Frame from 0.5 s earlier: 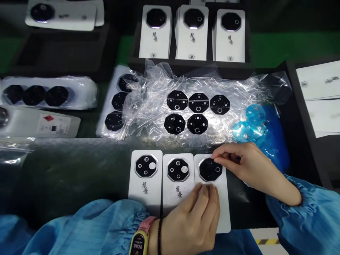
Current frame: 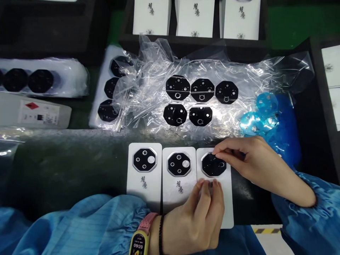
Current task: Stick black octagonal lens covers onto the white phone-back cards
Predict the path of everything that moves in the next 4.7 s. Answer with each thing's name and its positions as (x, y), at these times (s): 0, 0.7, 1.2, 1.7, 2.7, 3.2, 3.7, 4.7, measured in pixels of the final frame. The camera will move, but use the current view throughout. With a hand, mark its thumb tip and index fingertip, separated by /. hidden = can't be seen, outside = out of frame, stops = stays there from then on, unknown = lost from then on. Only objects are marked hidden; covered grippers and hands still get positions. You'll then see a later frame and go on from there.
right hand: (216, 151)/(213, 161) (218, 151)/(213, 159) (218, 150)/(214, 158) (218, 151)/(214, 158) (223, 150)/(214, 159) (227, 155)/(216, 164) (222, 156)/(211, 155) (234, 158)/(221, 156)

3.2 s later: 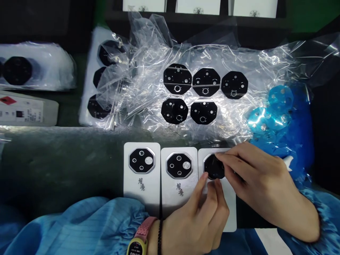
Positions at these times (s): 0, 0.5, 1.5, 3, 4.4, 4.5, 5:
black octagonal lens cover: (215, 166) (214, 164) (228, 167) (224, 166) hidden hidden hidden
white phone-back card: (217, 188) (217, 188) (217, 188) (217, 188) (251, 239) (247, 250) outside
left hand: (219, 213)/(223, 190) (217, 212)/(222, 190) (224, 209)/(224, 192) (221, 217)/(224, 192) unknown
right hand: (234, 158)/(220, 168) (228, 160)/(215, 157) (242, 164)/(227, 160) (256, 155)/(243, 152) unknown

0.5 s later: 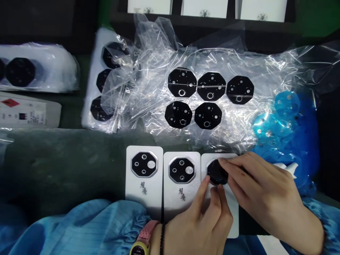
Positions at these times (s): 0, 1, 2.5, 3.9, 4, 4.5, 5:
black octagonal lens cover: (218, 171) (233, 175) (230, 174) hidden hidden hidden hidden
white phone-back card: (220, 193) (220, 193) (220, 193) (256, 251) outside outside outside
left hand: (221, 219)/(225, 196) (227, 215)/(227, 198) (224, 223)/(227, 198) unknown
right hand: (233, 167)/(219, 163) (248, 172)/(232, 168) (263, 164)/(249, 160) unknown

